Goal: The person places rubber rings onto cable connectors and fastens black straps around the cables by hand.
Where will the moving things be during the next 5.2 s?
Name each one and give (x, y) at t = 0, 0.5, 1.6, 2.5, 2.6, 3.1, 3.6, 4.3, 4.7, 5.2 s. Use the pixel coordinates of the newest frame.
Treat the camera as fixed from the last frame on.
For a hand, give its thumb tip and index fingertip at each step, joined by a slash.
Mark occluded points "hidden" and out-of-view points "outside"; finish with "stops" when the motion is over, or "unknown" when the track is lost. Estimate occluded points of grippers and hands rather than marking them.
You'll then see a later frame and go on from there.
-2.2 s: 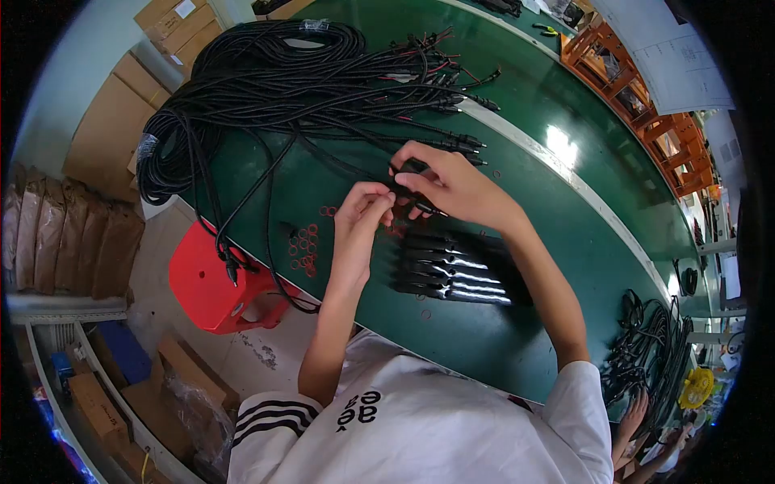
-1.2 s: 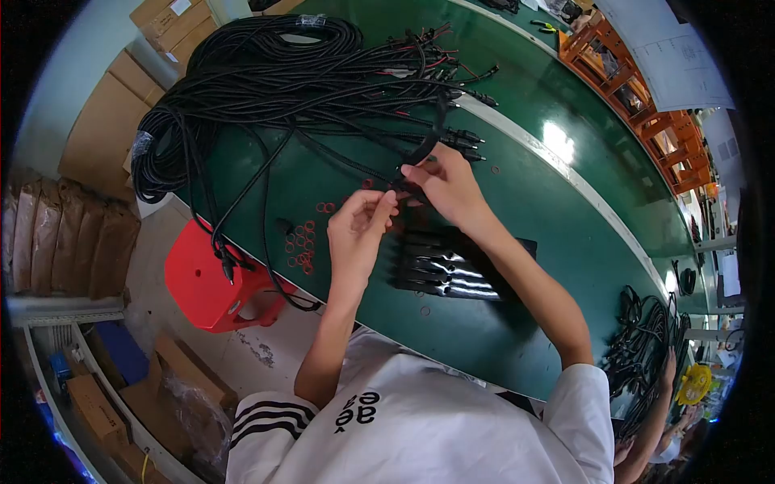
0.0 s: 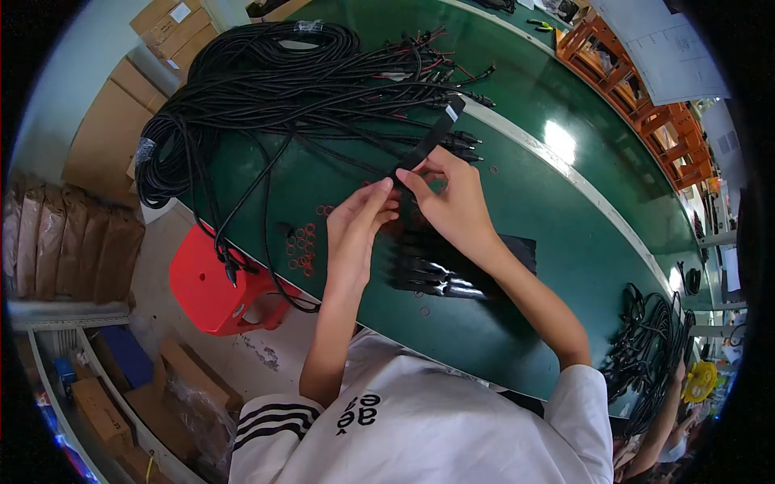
black cable with plug: (412, 194) (411, 195) (412, 169) (414, 144) (415, 146) (411, 172) (309, 280) stops
black hook-and-loop strap: (434, 136) (399, 166) (392, 159) (386, 182) (381, 196) (358, 212) (286, 274) (258, 278) stops
black cable with plug: hidden hidden hidden hidden hidden hidden (424, 164) (424, 164) (424, 164) (408, 127)
black hook-and-loop strap: hidden hidden hidden hidden hidden hidden (486, 235) (530, 253) (705, 222) (561, 132)
left hand: (385, 186)/(390, 182) (380, 180)/(382, 167) (379, 171)/(375, 154) (374, 139)/(372, 124) (375, 140)/(371, 125) (360, 147)/(368, 143) (309, 264)/(285, 256) (420, 275)/(422, 263) (403, 211)/(407, 201) (375, 130)/(380, 119)
right hand: (406, 173)/(416, 175) (397, 171)/(410, 176) (398, 151)/(415, 148) (393, 152)/(406, 151) (396, 151)/(410, 150) (434, 148)/(450, 138) (402, 259)/(420, 261) (575, 239)/(562, 242) (717, 246)/(714, 227) (614, 120)/(595, 130)

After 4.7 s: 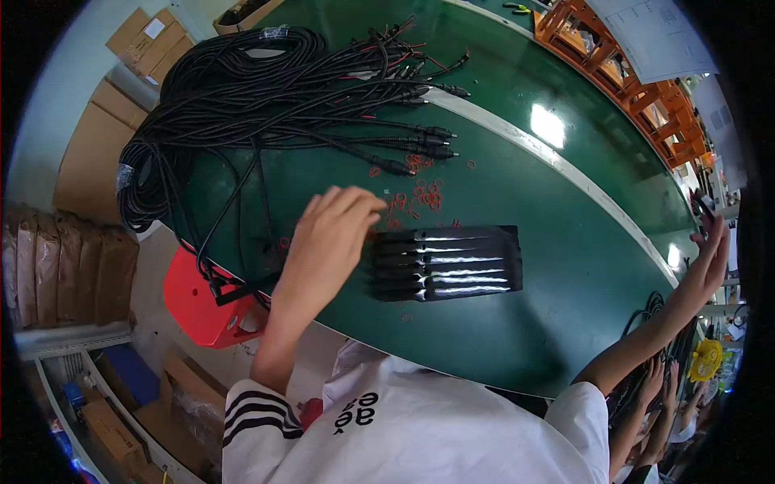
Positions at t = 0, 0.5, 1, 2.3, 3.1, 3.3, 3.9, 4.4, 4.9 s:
black cable with plug: (392, 167) (372, 130) (348, 117) (379, 163) (378, 175) (374, 179) (372, 186) stops
black hook-and-loop strap: (704, 208) (537, 121) (341, 152) (328, 203) (332, 216) (314, 228) (316, 230) stops
left hand: (372, 219)/(375, 208) (338, 137)/(342, 125) (303, 128)/(309, 116) (318, 156)/(330, 141) (330, 176)/(338, 180) (330, 186)/(335, 191) (333, 182)/(340, 185) stops
right hand: (717, 233)/(713, 213) (596, 103)/(575, 115) (382, 60)/(387, 93) (333, 150)/(342, 136) (337, 157)/(346, 149) (339, 162)/(347, 157) (337, 171)/(346, 163) (338, 173)/(344, 163) (344, 173)/(348, 165)

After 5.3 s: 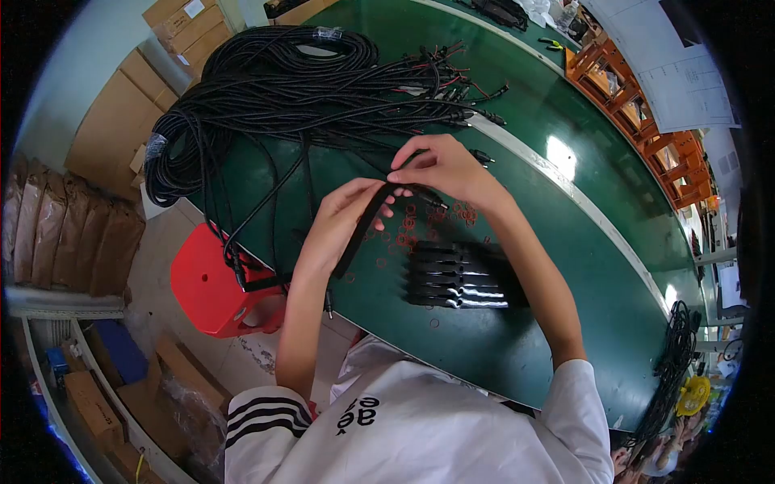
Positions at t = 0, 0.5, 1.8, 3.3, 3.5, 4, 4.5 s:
black cable with plug: (425, 196) (423, 197) (423, 193) (411, 201) (406, 206) stops
black hook-and-loop strap: (363, 226) (354, 194) (422, 123) (422, 132) (414, 134) (389, 173) (406, 148)
left hand: (374, 185)/(389, 187) (386, 192)/(386, 183) (391, 191)/(390, 190) (367, 196)/(368, 193) (376, 192)/(383, 197) (375, 193)/(376, 196) (374, 186)/(384, 191)

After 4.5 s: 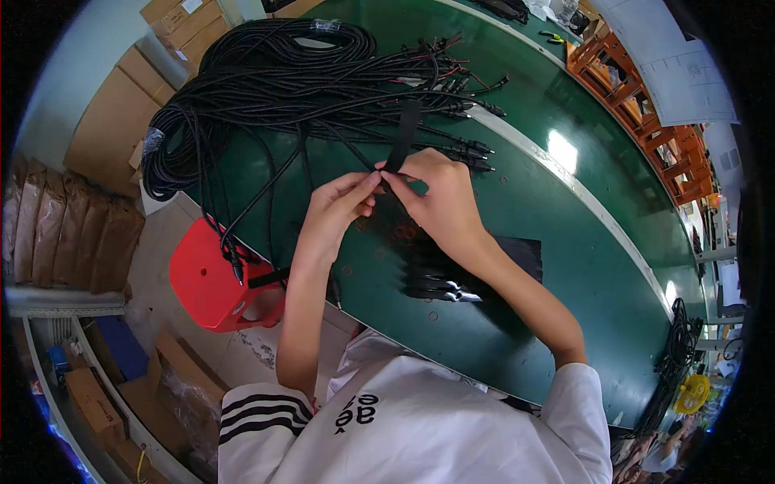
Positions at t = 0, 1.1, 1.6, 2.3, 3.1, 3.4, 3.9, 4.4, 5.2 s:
black cable with plug: (400, 197) (412, 182) (412, 177) (412, 186) (327, 270) stops
black hook-and-loop strap: (403, 137) (418, 104) (404, 136) (402, 146) (315, 233) (285, 265) stops
black hook-and-loop strap: hidden hidden hidden hidden (521, 243) (521, 243) (494, 241) (654, 230) (588, 172)
left hand: (372, 176)/(381, 182) (369, 175)/(375, 156) (373, 174)/(372, 157) (379, 170)/(380, 157) (323, 245)/(311, 227) (276, 237)/(261, 233) (440, 303)/(437, 261) (483, 281)/(489, 212) (450, 157)/(447, 144)
right hand: (392, 176)/(392, 165) (397, 143)/(411, 144) (395, 152)/(405, 159) (392, 169)/(389, 175) (424, 247)/(446, 243) (414, 242)/(432, 244) (455, 233)/(459, 246) (643, 254)/(632, 259) (613, 182)/(609, 177)

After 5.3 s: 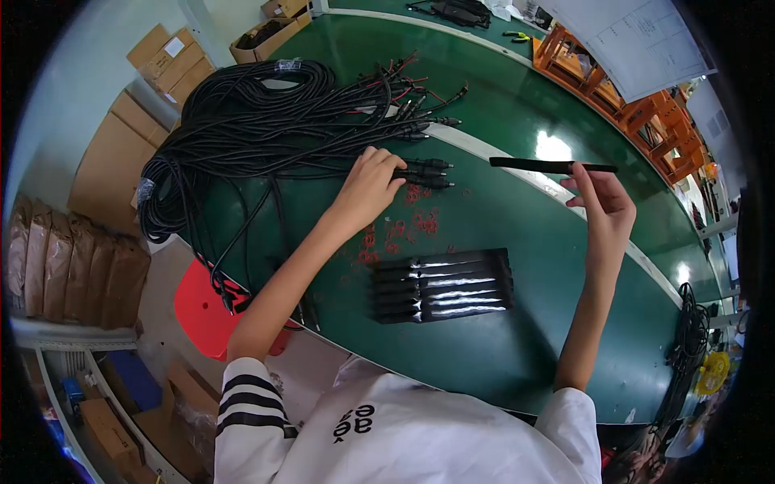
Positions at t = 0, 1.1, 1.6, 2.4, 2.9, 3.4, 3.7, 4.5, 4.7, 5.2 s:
black cable with plug: (431, 181) (402, 208) (408, 210) (412, 202) (417, 205) (410, 214) (405, 218) stops
black hook-and-loop strap: (552, 166) (346, 229) (353, 237) (364, 227) (364, 244) (358, 265) (350, 266) (375, 196) (369, 173) (377, 155)
left hand: (403, 180)/(401, 165) (357, 195)/(363, 185) (362, 195)/(369, 185) (370, 185)/(370, 171) (373, 192)/(362, 189) (384, 223)/(377, 231) (378, 220)/(381, 231) stops
right hand: (577, 170)/(572, 169) (374, 174)/(371, 190) (384, 177)/(382, 194) (393, 159)/(392, 186) (382, 192)/(388, 198) (389, 196)/(399, 210) (385, 203)/(392, 209) (384, 208)/(388, 222) (381, 196)/(392, 223) (380, 198)/(392, 205)

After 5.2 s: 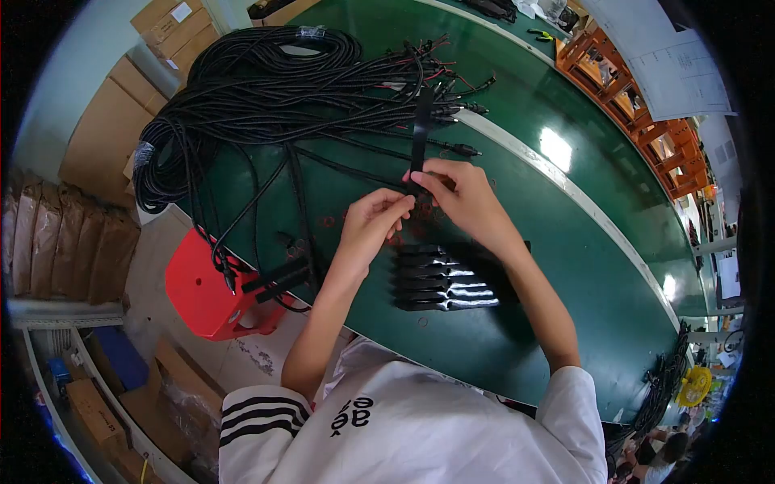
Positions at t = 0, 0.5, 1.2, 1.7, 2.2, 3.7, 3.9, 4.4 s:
black hook-and-loop strap: (420, 133) (427, 124) (438, 131) (430, 127) (442, 127) (447, 131) (444, 137) (448, 151)
left hand: (407, 200)/(411, 207) (416, 197)/(418, 213) (414, 188)/(419, 202) (408, 193)/(415, 191) (407, 188)/(414, 181) (407, 192)/(413, 187) stops
right hand: (416, 178)/(426, 187) (424, 169)/(429, 174) (428, 167)/(425, 161) (425, 173)/(422, 165) (425, 170)/(422, 162) (424, 172)/(422, 168) (422, 175)/(420, 177) (422, 176)/(420, 186)

